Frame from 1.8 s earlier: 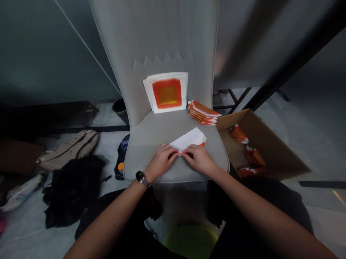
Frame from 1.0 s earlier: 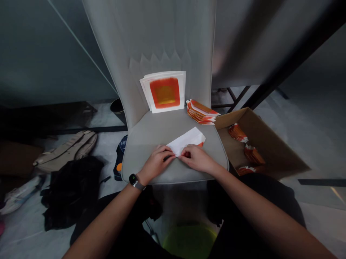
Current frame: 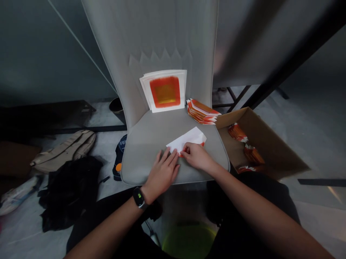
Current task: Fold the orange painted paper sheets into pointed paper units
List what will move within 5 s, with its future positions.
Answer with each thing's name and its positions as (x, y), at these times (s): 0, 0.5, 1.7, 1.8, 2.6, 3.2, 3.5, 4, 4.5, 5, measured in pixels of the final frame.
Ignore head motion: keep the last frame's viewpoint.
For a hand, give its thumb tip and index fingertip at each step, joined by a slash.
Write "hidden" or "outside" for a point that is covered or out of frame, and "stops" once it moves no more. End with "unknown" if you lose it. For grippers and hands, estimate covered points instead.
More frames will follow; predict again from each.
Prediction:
left hand: (180, 166)/(181, 154) (182, 171)/(181, 154) (176, 170)/(178, 155) (176, 169)/(178, 155) (182, 151)/(183, 147) (192, 155)/(197, 151) (182, 151)/(186, 148) (196, 158)/(194, 147) (198, 157)/(197, 146) (195, 151)/(196, 146)
right hand: (183, 152)/(183, 155) (183, 154)/(183, 154) (186, 157)/(182, 153) (182, 163)/(181, 156) (201, 143)/(197, 143) (199, 137)/(198, 128) (196, 140)/(198, 129) (197, 136)/(201, 129) (199, 132)/(200, 130) (201, 131)/(199, 131)

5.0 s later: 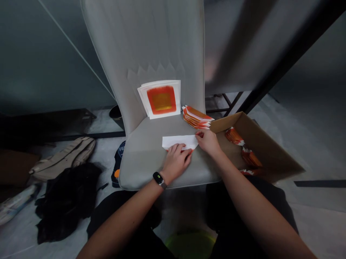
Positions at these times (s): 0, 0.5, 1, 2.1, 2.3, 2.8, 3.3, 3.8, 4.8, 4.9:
right hand: (197, 136)/(195, 136) (191, 143)/(189, 143) (196, 142)/(193, 141) (193, 140)/(191, 140) (191, 143)/(189, 142) (193, 143)/(189, 142) (196, 142)/(193, 141) (197, 142)/(193, 143) (194, 151)/(194, 144) (194, 152)/(194, 143)

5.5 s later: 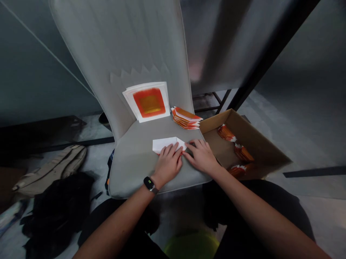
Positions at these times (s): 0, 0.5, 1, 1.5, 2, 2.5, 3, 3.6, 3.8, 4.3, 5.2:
orange and gold painted paper sheet: (169, 143) (170, 141) (166, 155) (158, 158) (159, 160) (157, 145) (161, 155) (170, 151) (169, 152) (167, 155) (169, 156)
left hand: (181, 158)/(184, 148) (182, 152)/(182, 151) (158, 136)/(156, 137) (155, 145)/(158, 144) (151, 143)/(153, 144) (141, 141)/(152, 139) unknown
right hand: (184, 153)/(185, 145) (188, 139)/(187, 139) (171, 140)/(167, 137) (156, 147)/(158, 145) (156, 147)/(159, 145) (164, 151)/(159, 149) (166, 154)/(162, 143) (173, 140)/(171, 139) (174, 142)/(171, 140) (183, 149)/(175, 149) (182, 148)/(178, 149)

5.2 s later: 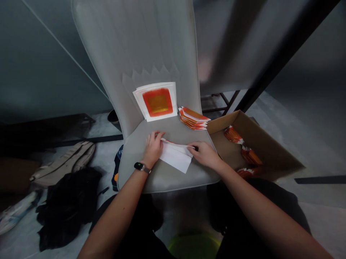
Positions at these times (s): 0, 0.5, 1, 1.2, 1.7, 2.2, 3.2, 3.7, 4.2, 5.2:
orange and gold painted paper sheet: (176, 155) (176, 157) (175, 159) (175, 160) (173, 162) (170, 157) (173, 148) (174, 153) (174, 158) (173, 157)
left hand: (160, 142)/(165, 133) (164, 144)/(170, 141) (162, 151)/(168, 145) (164, 153)/(167, 148) (168, 163)/(168, 153) (156, 146)/(157, 147) (159, 145)/(158, 143) (174, 155)/(171, 140) (174, 153)/(174, 148) (169, 174)/(170, 157)
right hand: (189, 148)/(185, 149) (188, 156)/(183, 152) (189, 160)/(182, 158) (185, 164)/(181, 159) (183, 161)/(181, 155) (183, 151)/(182, 145) (184, 151)/(183, 150) (182, 145)/(180, 148) unknown

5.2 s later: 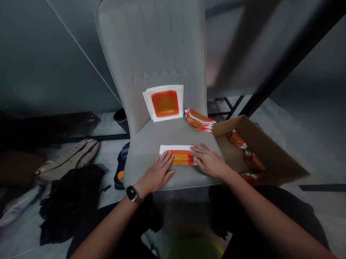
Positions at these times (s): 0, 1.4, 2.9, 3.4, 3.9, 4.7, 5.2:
left hand: (175, 172)/(176, 156) (170, 154)/(169, 155) (171, 146)/(171, 146) (178, 157)/(177, 146) (177, 163)/(173, 149) (179, 166)/(175, 149) (178, 165)/(177, 151)
right hand: (196, 160)/(187, 156) (187, 165)/(182, 158) (184, 164)/(184, 152) (178, 174)/(184, 153) (178, 175)/(184, 154) (175, 176)/(185, 154) (170, 184)/(175, 155)

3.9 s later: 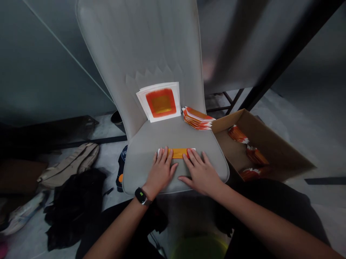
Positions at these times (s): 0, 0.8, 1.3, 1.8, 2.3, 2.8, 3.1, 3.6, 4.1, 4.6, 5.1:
orange and gold painted paper sheet: (177, 153) (178, 154) (178, 154) (177, 154) (176, 153) (177, 154) (175, 145) (177, 149) stops
left hand: (176, 165)/(172, 151) (179, 168)/(174, 151) (177, 167)/(176, 153) (165, 166)/(162, 154) (169, 156)/(171, 148) (166, 157)/(168, 148) (166, 154)/(166, 153) (169, 156)/(169, 153) (169, 151)/(170, 151) (175, 159)/(174, 155) (169, 154)/(174, 151)
right hand: (179, 178)/(183, 155) (175, 179)/(184, 155) (171, 189)/(174, 157) (186, 176)/(193, 157) (186, 156)/(185, 153) (188, 154)/(185, 149) (188, 151)/(186, 153) (189, 155)/(187, 157) (188, 154)/(186, 156) (186, 158)/(183, 158) (185, 153)/(181, 151)

